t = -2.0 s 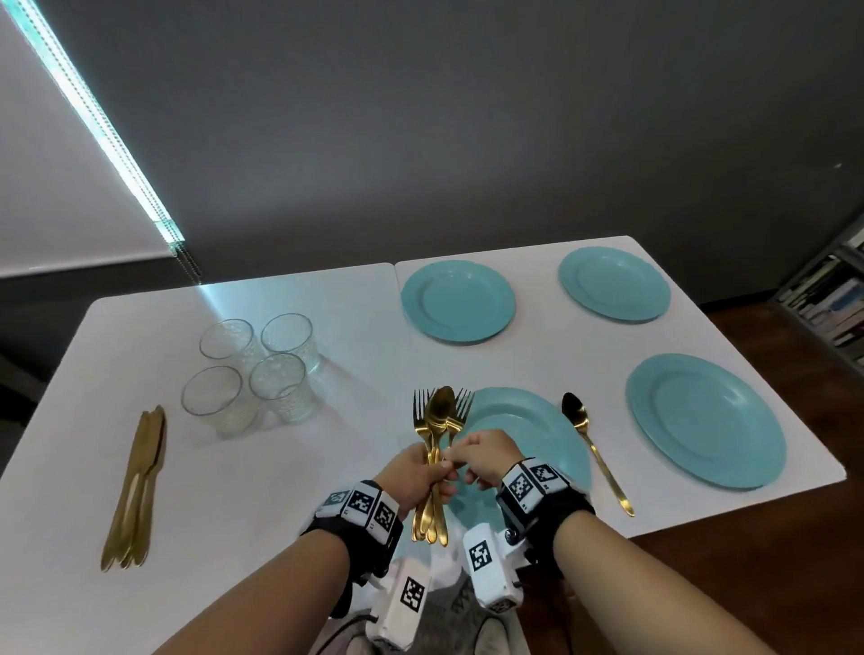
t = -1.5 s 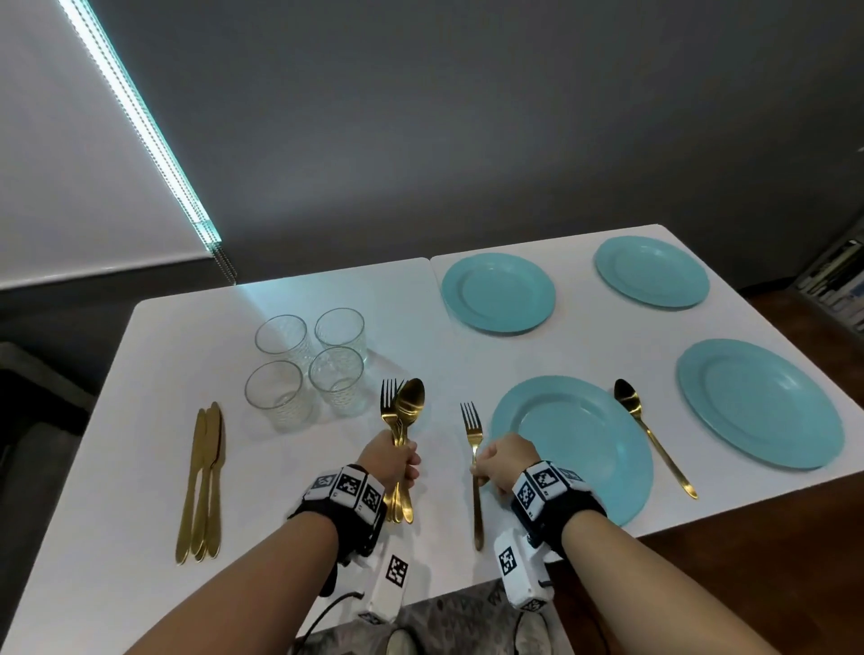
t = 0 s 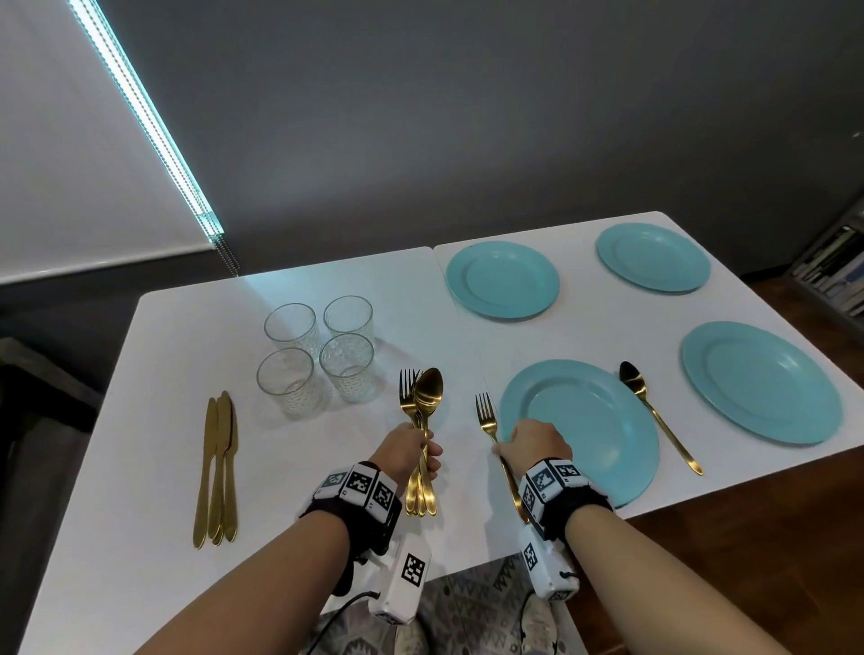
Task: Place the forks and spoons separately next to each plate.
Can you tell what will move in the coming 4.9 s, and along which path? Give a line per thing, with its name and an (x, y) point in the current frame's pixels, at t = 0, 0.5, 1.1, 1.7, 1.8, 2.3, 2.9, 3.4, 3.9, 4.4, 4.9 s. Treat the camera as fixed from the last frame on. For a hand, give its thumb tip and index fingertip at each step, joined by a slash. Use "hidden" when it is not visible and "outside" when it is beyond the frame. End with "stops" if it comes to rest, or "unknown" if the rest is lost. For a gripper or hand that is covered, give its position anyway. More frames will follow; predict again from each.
bunch of gold forks and spoons: (421, 439) (476, 422) (629, 360) (676, 345) (684, 343) (678, 339) (673, 340) (671, 341) (676, 352) (661, 369) (612, 367)
gold fork: (501, 455) (501, 436) stops
gold spoon: hidden hidden hidden (672, 346) (678, 344) (786, 355) (791, 378) (777, 371) (799, 372) stops
left hand: (421, 441)/(431, 438) (484, 426)/(489, 423) (633, 363)/(641, 361) (681, 347)/(690, 349) (690, 349)/(699, 349) (683, 337)/(686, 336) (677, 338)/(683, 338) (673, 339)/(682, 338) (686, 353)/(685, 351) (675, 378)/(671, 371) (624, 371)/(621, 364)
right hand: (495, 442)/(512, 448) (484, 405)/(487, 416) (629, 349)/(641, 355) (700, 325)/(704, 336) (707, 325)/(711, 333) (819, 330)/(810, 343) (804, 365)/(830, 372) (815, 358)/(811, 368) (700, 333)/(701, 349) (668, 357)/(669, 363) (687, 399)/(695, 405)

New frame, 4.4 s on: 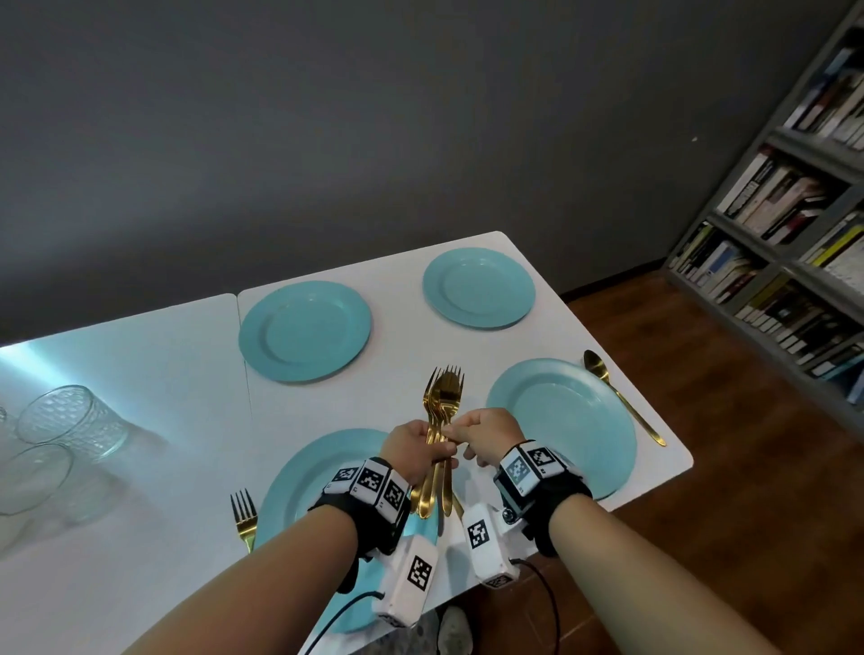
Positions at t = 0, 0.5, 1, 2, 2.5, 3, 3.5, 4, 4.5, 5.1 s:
bunch of gold forks and spoons: (437, 439) (388, 441) (374, 448) (355, 439) (347, 429) (322, 339) (336, 320) (337, 316) (349, 309) (370, 304)
gold fork: hidden (488, 464) (485, 453) (465, 420) stops
gold fork: hidden hidden hidden (333, 449) (314, 455) (404, 310) (400, 294) (401, 277) (403, 272) (401, 256)
left hand: (453, 448)/(447, 442) (404, 443)/(396, 438) (390, 451)/(384, 443) (361, 442)/(374, 442) (354, 434)/(362, 437) (325, 346)/(330, 337) (340, 320)/(344, 313) (341, 316)/(345, 311) (352, 311)/(356, 305) (372, 296)/(377, 299)
right hand: (444, 424)/(448, 430) (482, 461)/(495, 464) (485, 456)/(505, 450) (378, 428)/(369, 422) (369, 439)/(363, 444) (438, 336)/(437, 341) (429, 318)/(427, 326) (421, 306)/(431, 306) (422, 298)/(436, 297) (382, 280)/(375, 276)

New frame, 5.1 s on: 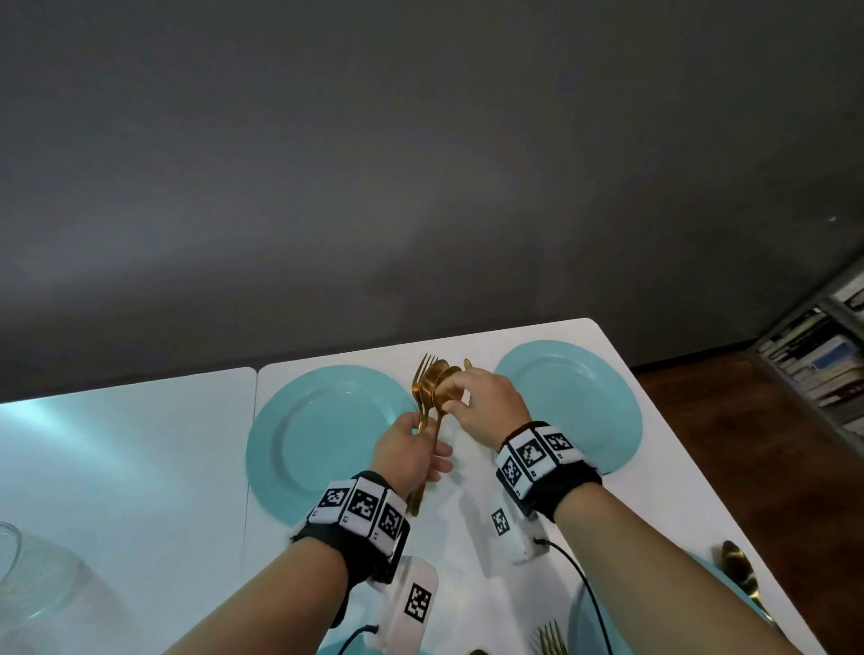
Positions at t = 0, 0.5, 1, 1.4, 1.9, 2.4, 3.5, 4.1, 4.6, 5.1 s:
bunch of gold forks and spoons: (425, 429) (478, 430) (462, 404) (487, 395) (489, 400) (471, 400) (485, 411) (490, 378) (478, 380) (472, 381)
gold spoon: hidden (494, 445) (608, 413) (632, 416) (623, 421) (608, 425) (607, 420) (639, 404) (615, 383) (611, 380)
turquoise plate: (567, 406) (567, 406) (567, 406) (564, 408) (565, 408) (554, 401) (545, 407) stops
left hand: (431, 420)/(436, 421) (485, 423)/(490, 434) (465, 412)/(469, 414) (484, 412)/(491, 402) (485, 410)/(486, 407) (459, 416)/(468, 408) (473, 419)/(488, 420) (491, 389)/(500, 380) (481, 391)/(491, 382) (475, 392)/(483, 383)
right hand: (447, 398)/(438, 389) (498, 436)/(487, 442) (614, 417)/(609, 419) (630, 415)/(629, 430) (622, 419)/(623, 426) (607, 430)/(609, 428) (608, 424)/(606, 430) (636, 413)/(650, 424) (614, 390)/(625, 388) (606, 377)/(619, 392)

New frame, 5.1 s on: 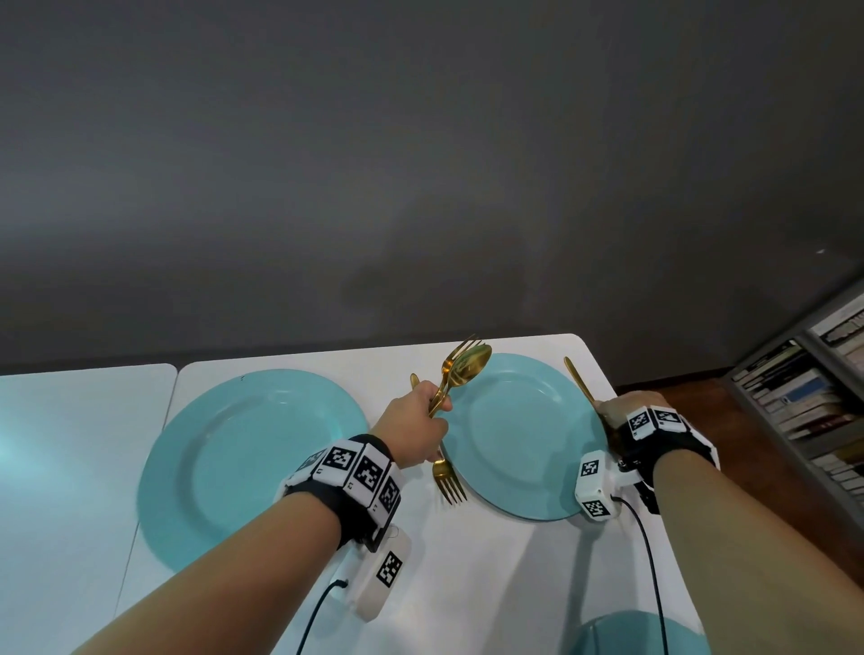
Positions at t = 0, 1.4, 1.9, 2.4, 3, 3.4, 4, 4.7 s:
gold spoon: hidden (243, 597) (394, 452) (382, 439) (383, 437) (380, 440) (376, 447) (376, 447)
gold fork: hidden (242, 562) (212, 420) (206, 427) (190, 439) (142, 486) outside (79, 516)
left hand: (440, 413)/(450, 403) (228, 597)/(256, 584) (206, 434)/(226, 437) (197, 440)/(219, 439) (180, 456)/(199, 454) (83, 540)/(141, 508) outside outside
right hand: (591, 402)/(604, 420) (252, 608)/(248, 601) (393, 444)/(406, 451) (389, 434)/(391, 446) (389, 430)/(407, 440) (209, 477)/(224, 450) outside (79, 519)/(69, 544)

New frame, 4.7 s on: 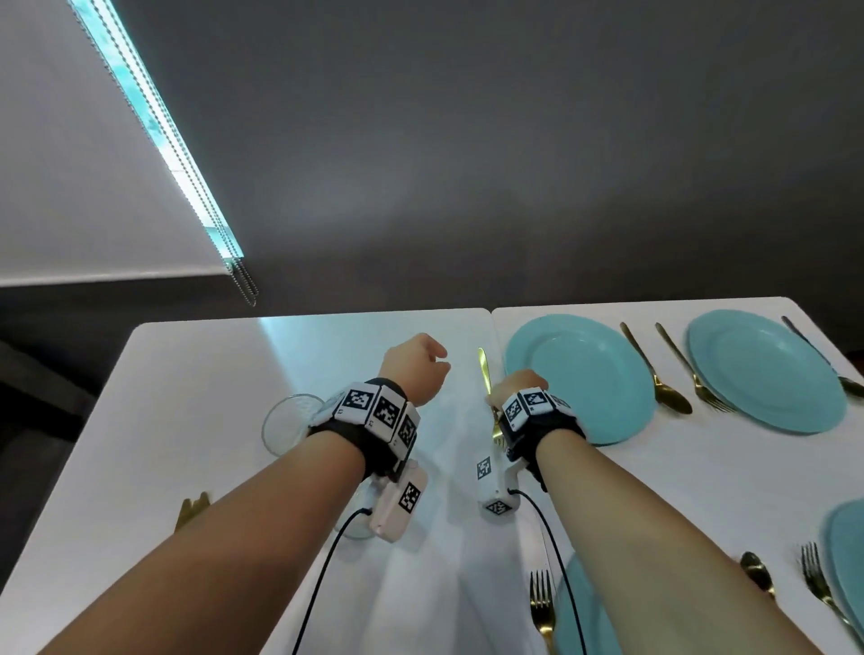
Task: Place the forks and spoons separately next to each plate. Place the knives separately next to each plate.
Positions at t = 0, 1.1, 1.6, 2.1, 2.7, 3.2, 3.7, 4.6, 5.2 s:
gold fork: (490, 394) (497, 367) stops
bunch of gold knives: (192, 513) (192, 513) (192, 513) (192, 513) (195, 547) (197, 576) (179, 581) (429, 556) (598, 540)
left hand: (442, 357)/(440, 351) (441, 356)/(443, 353) (456, 368)/(455, 364) (451, 447)/(452, 435) (170, 540)/(166, 534) (187, 630)/outside (163, 628)/(166, 650) (428, 637)/(435, 619) (640, 584)/(644, 595)
right hand: (495, 395)/(499, 407) (496, 370)/(514, 374) (506, 364)/(525, 376) (518, 443)/(552, 448) (301, 605)/(338, 607) (297, 629)/(342, 610) (315, 635)/(345, 634) (418, 613)/(418, 620) (680, 563)/(695, 584)

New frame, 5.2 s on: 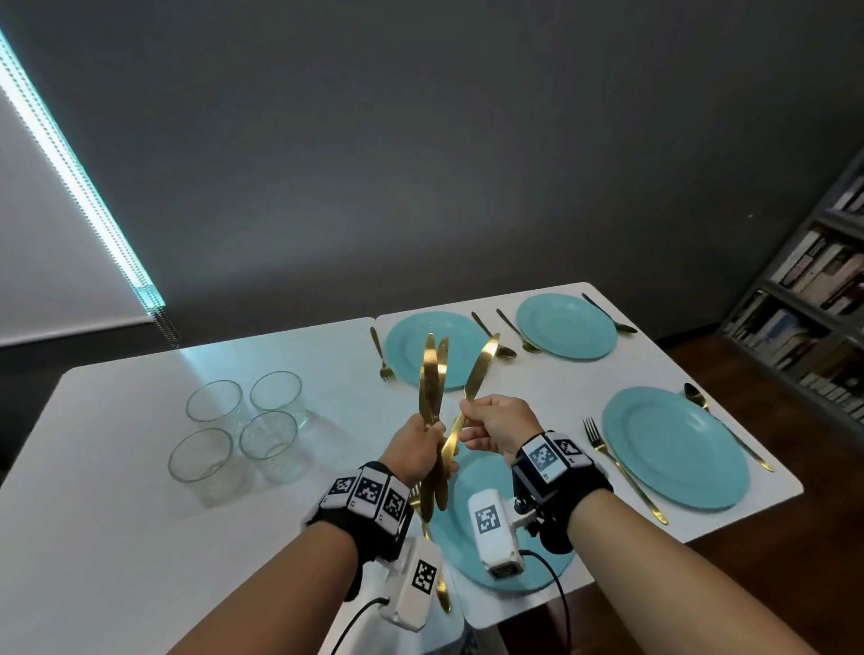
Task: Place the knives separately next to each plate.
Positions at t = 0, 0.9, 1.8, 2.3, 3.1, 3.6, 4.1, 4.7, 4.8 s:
bunch of gold knives: (433, 424) (441, 368) (422, 332) (429, 332) (432, 334) (436, 336) (445, 347) (458, 399) (450, 407)
gold knife: (468, 400) (473, 383) (520, 339) (514, 342) (508, 336) stops
gold knife: hidden hidden hidden hidden hidden hidden hidden (497, 391) (519, 398)
left hand: (438, 420)/(444, 429) (442, 365)/(441, 373) (429, 318)/(432, 325) (436, 317)/(438, 324) (438, 319)/(440, 325) (441, 323)/(443, 328) (452, 337)/(459, 338) (466, 407)/(469, 406) (455, 409)/(460, 408)
right hand: (458, 402)/(465, 410) (467, 377)/(464, 380) (524, 328)/(525, 332) (513, 333)/(520, 335) (507, 330)/(514, 327) (510, 321)/(514, 321) (472, 327)/(472, 331) (489, 398)/(490, 408) (513, 402)/(513, 411)

